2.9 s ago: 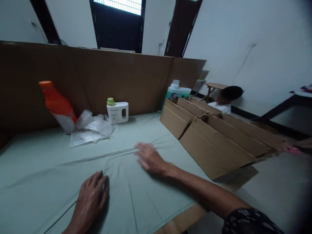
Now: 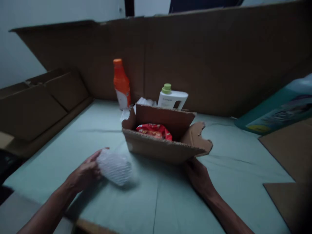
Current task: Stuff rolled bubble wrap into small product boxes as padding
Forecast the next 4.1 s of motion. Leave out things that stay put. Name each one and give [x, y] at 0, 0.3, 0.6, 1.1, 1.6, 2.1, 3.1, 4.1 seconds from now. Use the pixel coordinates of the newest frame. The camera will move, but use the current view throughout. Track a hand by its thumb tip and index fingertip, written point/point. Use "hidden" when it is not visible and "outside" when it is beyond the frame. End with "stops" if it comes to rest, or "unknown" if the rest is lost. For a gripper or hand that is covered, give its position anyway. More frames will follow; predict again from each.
small cardboard box with red packet: [163, 136] [163, 136] [163, 136] [163, 136] [163, 136] [163, 136] [158, 121] [156, 125]
bubble wrap strip: [115, 166] [118, 168] [109, 184] [132, 194] [138, 193] [141, 195] [143, 196] [145, 201]
left hand: [102, 159]/[111, 150] [100, 168]/[100, 148] [104, 167]/[99, 150] [112, 182]/[122, 165] [118, 178]/[128, 167] [112, 182]/[122, 169] unknown
right hand: [184, 161]/[181, 160] [191, 173]/[186, 165] [136, 174]/[126, 163] [172, 181]/[171, 172] [132, 211]/[129, 198] [189, 199]/[186, 195] [174, 150]/[174, 140] [185, 194]/[180, 184]

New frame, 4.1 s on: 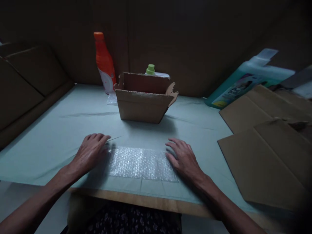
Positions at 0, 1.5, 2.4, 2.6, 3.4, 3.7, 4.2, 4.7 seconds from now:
bubble wrap strip: [136, 163] [147, 187] [142, 156] [140, 156] [139, 150] [139, 153] [137, 152] [134, 153]
left hand: [105, 147]/[110, 141] [135, 128]/[135, 132] [130, 172]/[130, 152] [130, 172]/[130, 151] [132, 176]/[135, 164] [130, 163]/[132, 153] [129, 159]/[132, 151] [124, 160]/[117, 146]
right hand: [167, 152]/[164, 147] [159, 213]/[152, 196] [162, 188]/[157, 175] [151, 189]/[144, 178] [148, 173]/[142, 169] [148, 171]/[144, 162] [147, 166]/[142, 156] [140, 159]/[135, 154]

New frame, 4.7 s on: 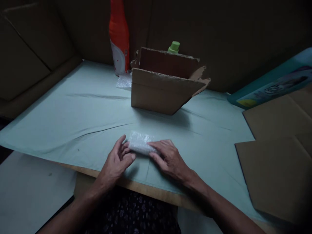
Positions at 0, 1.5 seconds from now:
left hand: [133, 151]/[126, 134] [150, 90]/[157, 88]
right hand: [149, 152]/[145, 145] [173, 85]/[172, 86]

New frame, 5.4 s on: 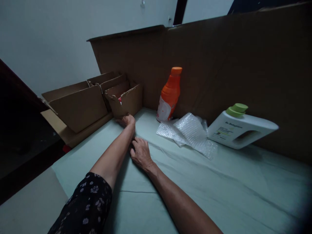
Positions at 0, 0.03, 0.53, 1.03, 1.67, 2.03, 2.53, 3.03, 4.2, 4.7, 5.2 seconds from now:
small cardboard box with clear snack bag: hidden hidden hidden hidden hidden outside outside [256, 222] outside stops
bubble wrap strip: [193, 132] [193, 132] [193, 132] [193, 132] [193, 132] [193, 132] [193, 132] [193, 132] [134, 204] outside outside
left hand: [130, 112]/[125, 112] [130, 112]/[125, 112] [129, 126]/[124, 122] [146, 176]/[147, 164] [150, 183]/[151, 170] [169, 227]/[170, 188] outside/[200, 221] [172, 175]/[182, 162] [108, 196]/[106, 195] unknown
right hand: [132, 148]/[130, 145] [132, 148]/[130, 145] [130, 148]/[128, 145] outside/[145, 227] unknown

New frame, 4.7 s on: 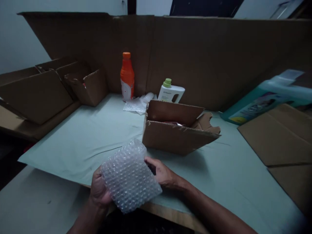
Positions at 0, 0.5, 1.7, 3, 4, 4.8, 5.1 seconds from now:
small cardboard box with clear snack bag: [175, 129] [175, 129] [173, 106] stops
bubble wrap strip: [130, 177] [137, 174] [166, 173] [151, 164] [159, 180] [160, 156] [158, 156]
right hand: [141, 185]/[134, 160] [158, 182]/[154, 180] [177, 123]/[178, 118] [157, 169]/[154, 153] [176, 218]/[165, 201] [182, 189]/[177, 171] [170, 181]/[161, 176]

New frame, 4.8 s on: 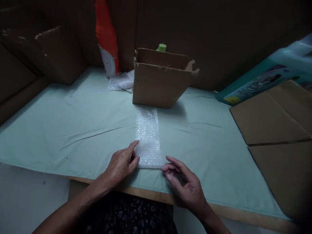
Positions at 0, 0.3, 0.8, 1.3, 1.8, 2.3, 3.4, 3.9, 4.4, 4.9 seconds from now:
small cardboard box with clear snack bag: [161, 79] [161, 79] [161, 79] [161, 79] [161, 79] [161, 79] [166, 126] [161, 122] [166, 117] [159, 101]
bubble wrap strip: [149, 140] [146, 139] [145, 138] [142, 138] [144, 143] [142, 148] hidden [136, 110] [141, 105] [129, 90]
left hand: [136, 157]/[139, 141] [141, 166]/[143, 146] [137, 158]/[143, 144] [136, 149]/[138, 137] [135, 143]/[134, 132] [138, 145]/[134, 134] [118, 131]/[130, 128] [122, 134]/[129, 119] [131, 132]/[126, 110] [124, 123]/[110, 100]
right hand: [166, 173]/[163, 156] [156, 164]/[148, 160] [154, 161]/[148, 154] [152, 156]/[147, 147] [152, 153]/[150, 143] [149, 149]/[145, 143] unknown

